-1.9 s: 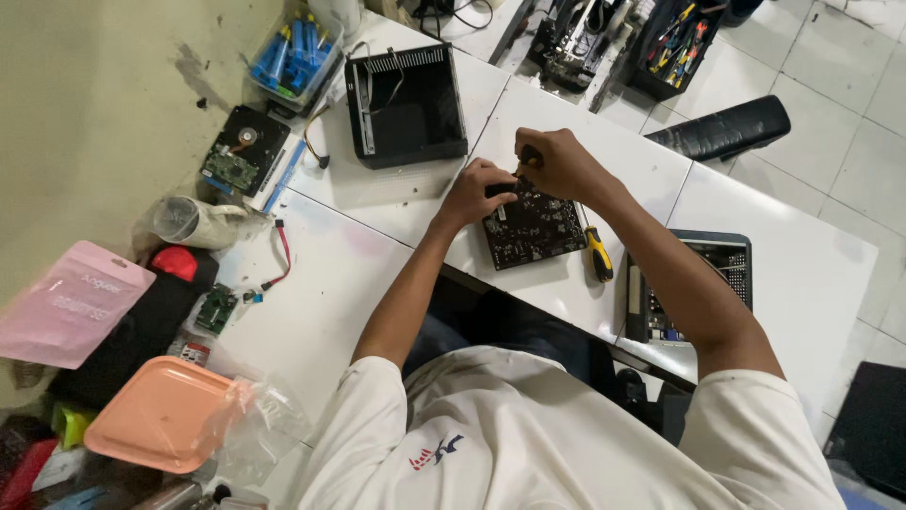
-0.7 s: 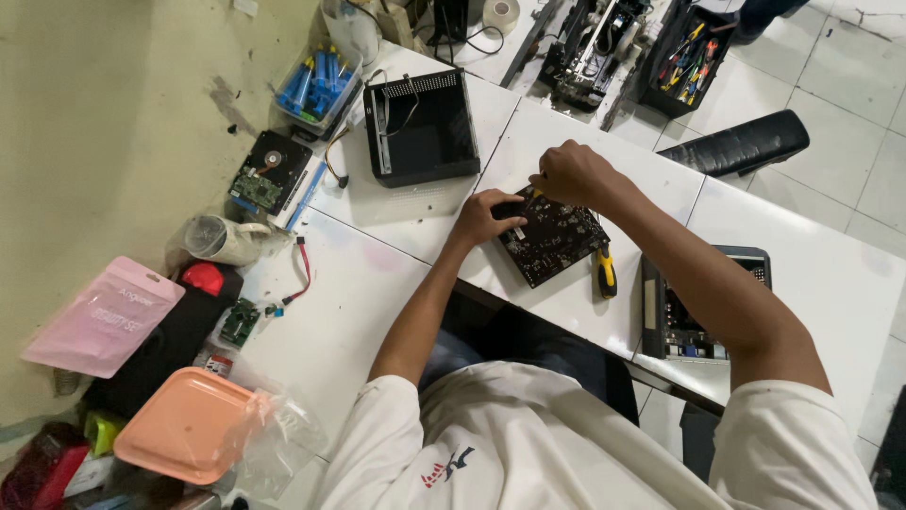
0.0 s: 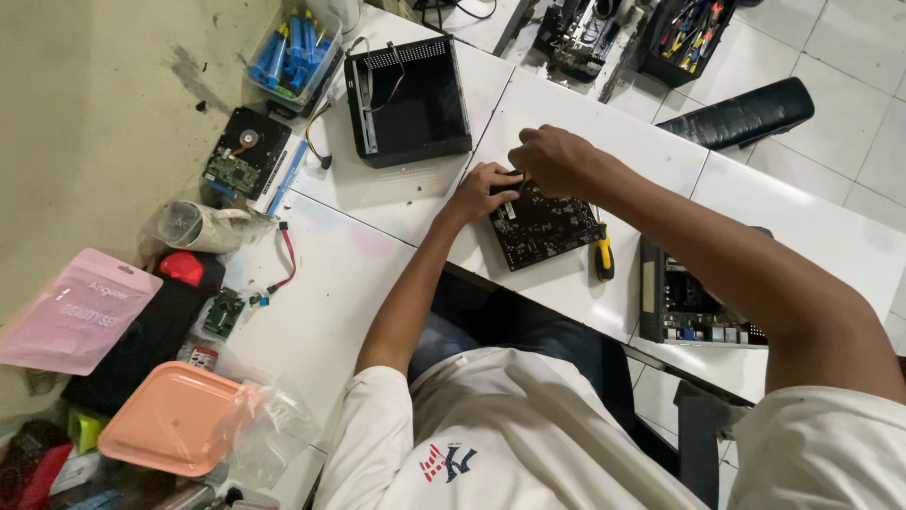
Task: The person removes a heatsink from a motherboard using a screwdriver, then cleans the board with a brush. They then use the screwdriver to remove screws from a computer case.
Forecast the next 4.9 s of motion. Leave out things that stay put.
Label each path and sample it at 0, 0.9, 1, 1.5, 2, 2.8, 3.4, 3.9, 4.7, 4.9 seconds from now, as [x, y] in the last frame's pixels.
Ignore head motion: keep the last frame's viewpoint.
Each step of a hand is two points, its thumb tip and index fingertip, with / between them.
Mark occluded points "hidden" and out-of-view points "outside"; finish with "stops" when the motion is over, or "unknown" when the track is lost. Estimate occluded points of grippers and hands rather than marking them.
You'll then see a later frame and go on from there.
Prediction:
yellow and black screwdriver: [527, 173] [528, 173] [528, 175] [525, 171] [528, 171] [528, 174] [536, 181] [540, 172] [572, 176] [556, 181]
left hand: [519, 194]/[523, 177] [532, 188]/[528, 181] [529, 187]/[525, 185] [536, 190]/[526, 184] [530, 190]/[529, 184] [533, 193]/[525, 192] [529, 199]/[529, 185] [519, 200]/[527, 185] [506, 188]/[499, 163] [453, 187]/[441, 168]
right hand: [537, 174]/[525, 171] [530, 171]/[521, 168] [530, 170]/[520, 169] [525, 169]/[532, 166] [532, 163]/[519, 160] [531, 181]/[536, 172] [555, 178]/[536, 172] [543, 177]/[535, 162] [584, 166]/[587, 167] [567, 175]/[570, 176]

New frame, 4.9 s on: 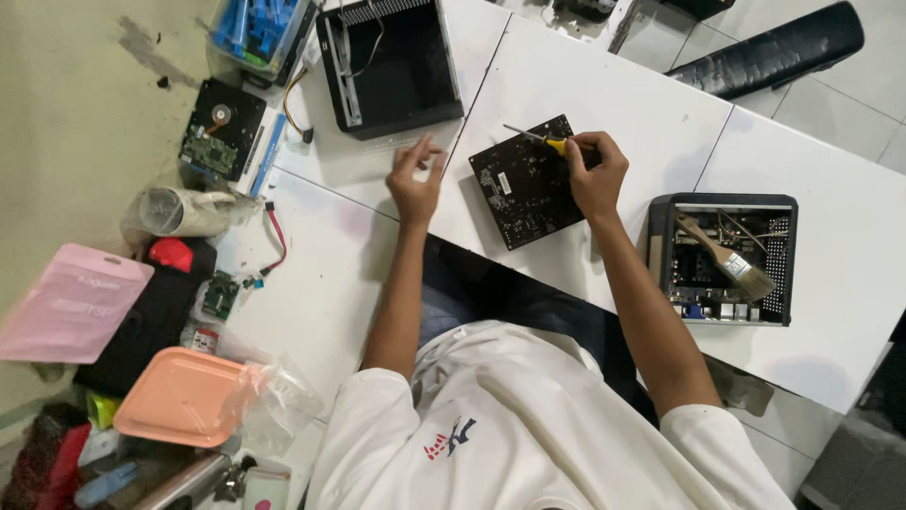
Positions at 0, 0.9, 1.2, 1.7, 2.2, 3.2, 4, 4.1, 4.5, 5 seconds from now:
dark motherboard: [532, 183] [532, 183] [532, 183] [532, 183] [531, 183] [545, 148] [466, 151] [466, 157] [501, 204] [496, 193]
black and silver heatsink with fan: hidden hidden hidden hidden hidden [537, 193] [532, 200] [540, 199] [565, 188] [508, 203]
yellow and black screwdriver: [556, 144] [539, 146] [537, 149] [538, 149] [545, 150] [604, 167] [615, 142] stops
left hand: [444, 154]/[429, 134] [435, 167]/[410, 141] [394, 172]/[370, 147] [332, 195]/[312, 174] [507, 242]/[532, 201] [503, 150]/[506, 134] [414, 160]/[413, 159] [416, 167]/[414, 164] [454, 188]/[450, 185] [484, 198]/[507, 160]
right hand: [568, 138]/[572, 138] [557, 146]/[558, 148] [557, 147]/[559, 151] [557, 147]/[559, 150] [560, 145]/[565, 146] [603, 168]/[611, 153] [535, 233]/[542, 181] [539, 232]/[552, 177] [551, 220]/[600, 170] [492, 234]/[529, 200]

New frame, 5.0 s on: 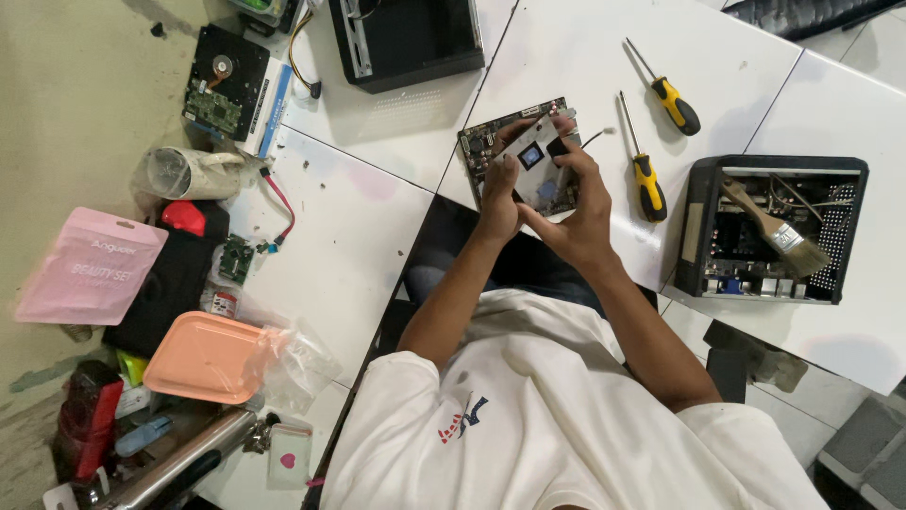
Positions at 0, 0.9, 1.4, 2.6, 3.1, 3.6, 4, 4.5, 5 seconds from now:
dark motherboard: [521, 159] [521, 159] [521, 159] [521, 159] [521, 159] [521, 159] [521, 159] [526, 157] [553, 135]
black and silver heatsink with fan: [539, 166] [556, 176] [597, 189] [549, 204] [578, 185] [584, 181] [485, 139] [461, 148] [470, 122]
left hand: [510, 159]/[537, 115] [536, 184]/[561, 122] [573, 224]/[590, 155] [527, 152]/[560, 168] [558, 203]/[567, 175] [549, 226]/[558, 177] [479, 175]/[478, 131] [458, 167]/[453, 141] [475, 133]/[463, 113]
right hand: [517, 199]/[560, 161] [541, 232]/[581, 146] [575, 214]/[601, 156] [556, 203]/[568, 172] [601, 166]/[601, 166] [610, 158]/[608, 161] [668, 115]/[663, 110] [573, 167]/[584, 153] [592, 156]/[606, 150]

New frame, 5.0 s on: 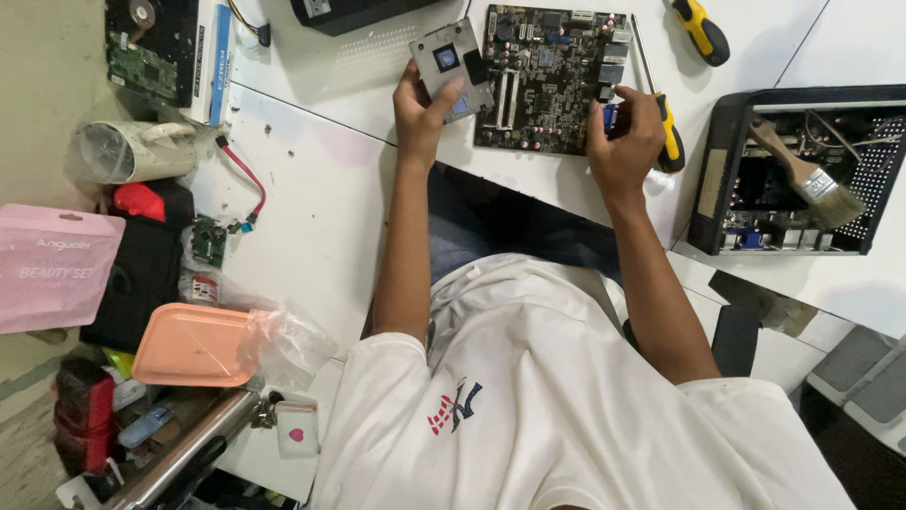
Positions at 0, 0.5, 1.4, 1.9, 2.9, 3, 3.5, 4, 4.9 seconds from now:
dark motherboard: [552, 81] [534, 109] [536, 102] stops
black and silver heatsink with fan: [452, 72] [457, 93] [462, 84] [443, 94] [441, 104] [441, 105] [468, 154] [526, 220] [515, 183]
left hand: [459, 82]/[444, 56] [450, 105]/[436, 80] [460, 108]/[447, 71] [467, 108]/[439, 76] [447, 107]/[436, 75] [444, 109]/[428, 68] [503, 180]/[461, 114] [551, 230]/[527, 201] [536, 188]/[500, 97]
right hand: [598, 102]/[614, 93] [592, 106]/[605, 98] [591, 105]/[606, 96] [590, 104]/[604, 95] [589, 105]/[602, 96] [590, 105]/[603, 95] [588, 158]/[602, 136] [556, 212]/[571, 220] [536, 189]/[529, 146]

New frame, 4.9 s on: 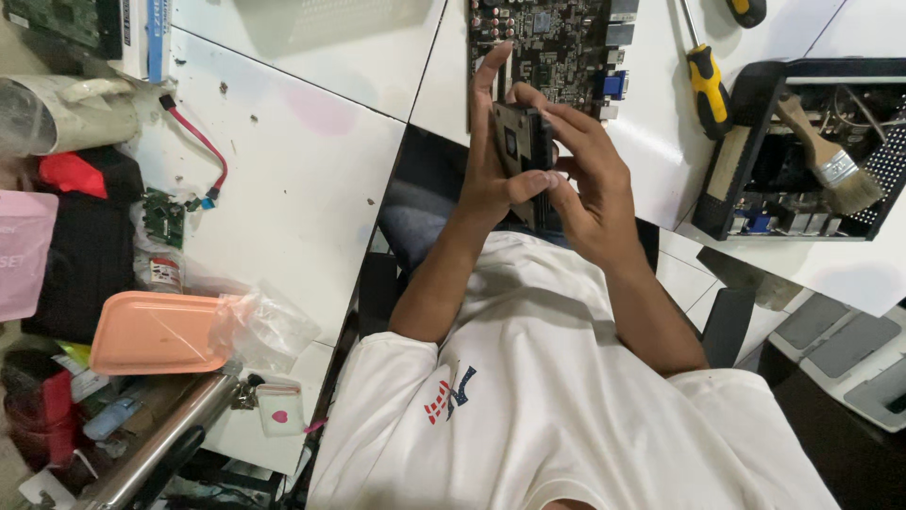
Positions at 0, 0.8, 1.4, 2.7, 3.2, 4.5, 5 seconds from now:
black and silver heatsink with fan: [524, 160] [541, 144] [533, 133] [499, 124] [512, 162] [503, 202] [503, 201]
left hand: [549, 166]/[508, 52] [545, 177]/[526, 98] [513, 163]/[520, 86] [459, 110]/[496, 61] [459, 138]/[503, 114] [445, 176]/[495, 155] [452, 177]/[495, 153]
right hand: [551, 170]/[543, 115] [566, 164]/[551, 108] [552, 150]/[544, 103] [543, 173]/[538, 188] [541, 230]/[527, 240] [541, 265]/[536, 274] [540, 262]/[533, 272]

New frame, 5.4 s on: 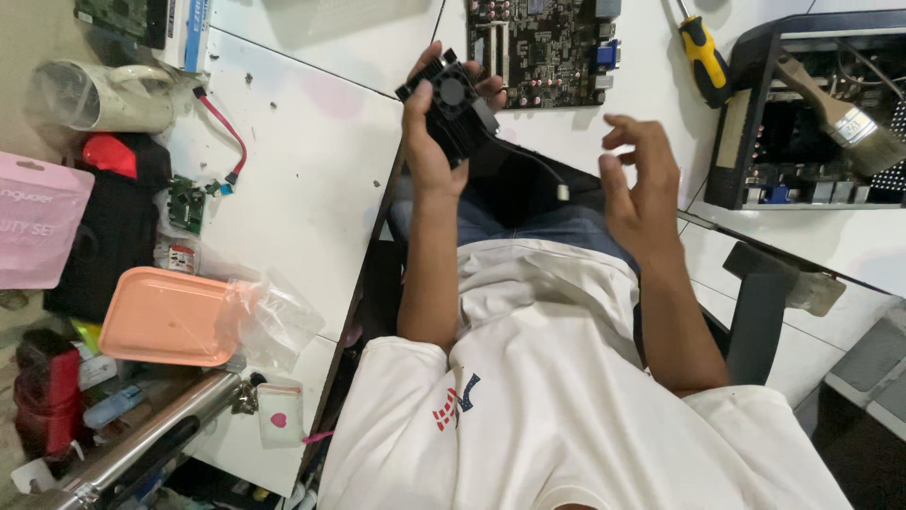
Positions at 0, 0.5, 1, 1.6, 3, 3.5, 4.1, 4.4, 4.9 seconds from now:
black and silver heatsink with fan: [452, 108] [420, 38] [423, 31] [417, 19] [436, 32] [430, 38] [500, 68] [561, 52] [512, 43]
yellow and black screwdriver with longer shaft: [697, 41] [690, 28] [689, 23] [683, 18] [685, 28] [681, 31] [703, 44] stops
left hand: [427, 85]/[440, 49] [434, 14]/outside [437, 17]/outside [430, 4]/outside [466, 33]/outside [466, 29]/outside [504, 62]/outside [546, 45]/outside [513, 31]/[547, 5]
right hand: [610, 154]/[605, 123] [661, 44]/[668, 26] [669, 44]/[665, 31] [666, 48]/[662, 31] [651, 66]/[662, 38] [646, 63]/[656, 46] [526, 88]/[532, 19] [541, 59]/[551, 36] [592, 91]/[603, 26]

